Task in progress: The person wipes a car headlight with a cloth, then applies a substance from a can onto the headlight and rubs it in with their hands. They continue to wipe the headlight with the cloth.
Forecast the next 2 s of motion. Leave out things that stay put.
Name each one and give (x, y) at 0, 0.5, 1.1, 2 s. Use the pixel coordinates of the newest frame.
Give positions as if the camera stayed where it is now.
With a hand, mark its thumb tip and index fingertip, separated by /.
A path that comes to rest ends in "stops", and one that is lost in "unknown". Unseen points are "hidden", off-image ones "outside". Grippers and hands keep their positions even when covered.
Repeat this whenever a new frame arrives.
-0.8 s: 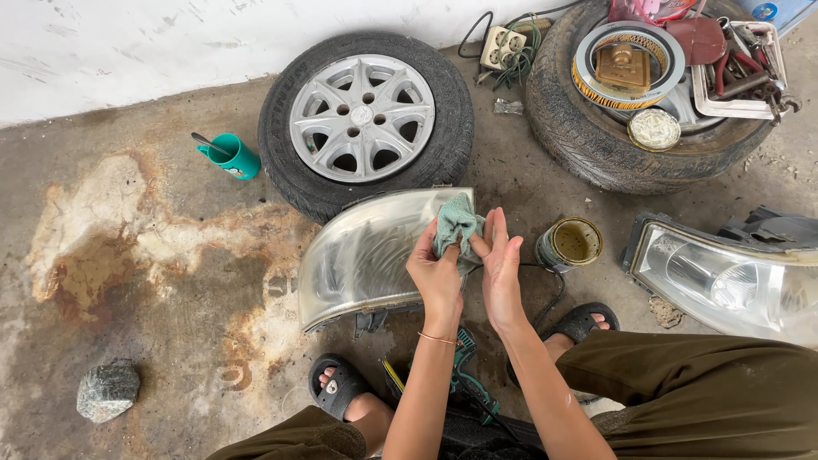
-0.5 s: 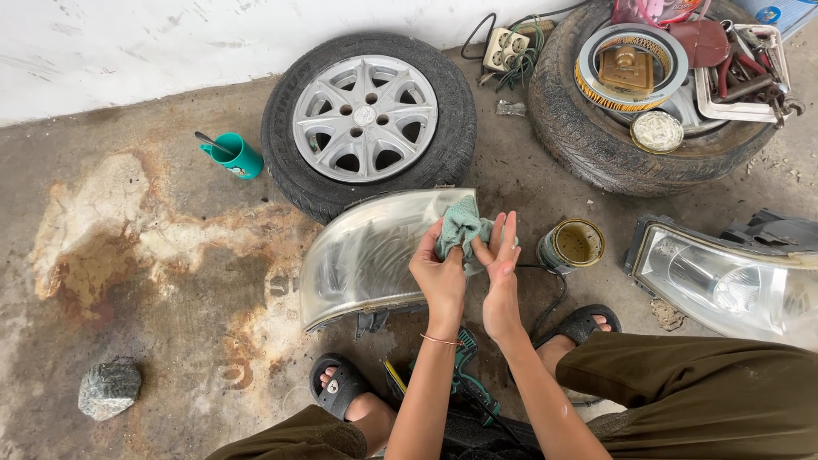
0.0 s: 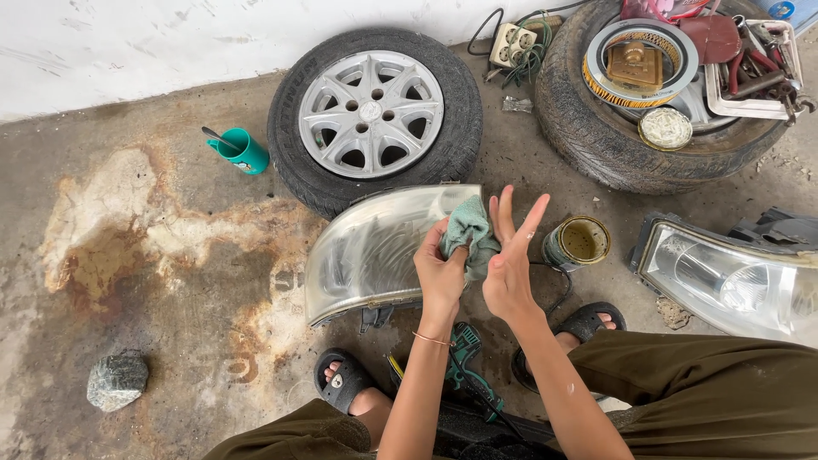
green cloth: (469, 234) (467, 229) (445, 228) (404, 127)
left hand: (467, 236)/(460, 218) (471, 236)/(462, 231) (451, 233)/(445, 229) (412, 224)/(379, 199)
right hand: (498, 259)/(542, 196) (463, 305)/(508, 215) (469, 318)/(493, 212) (423, 135)/(446, 139)

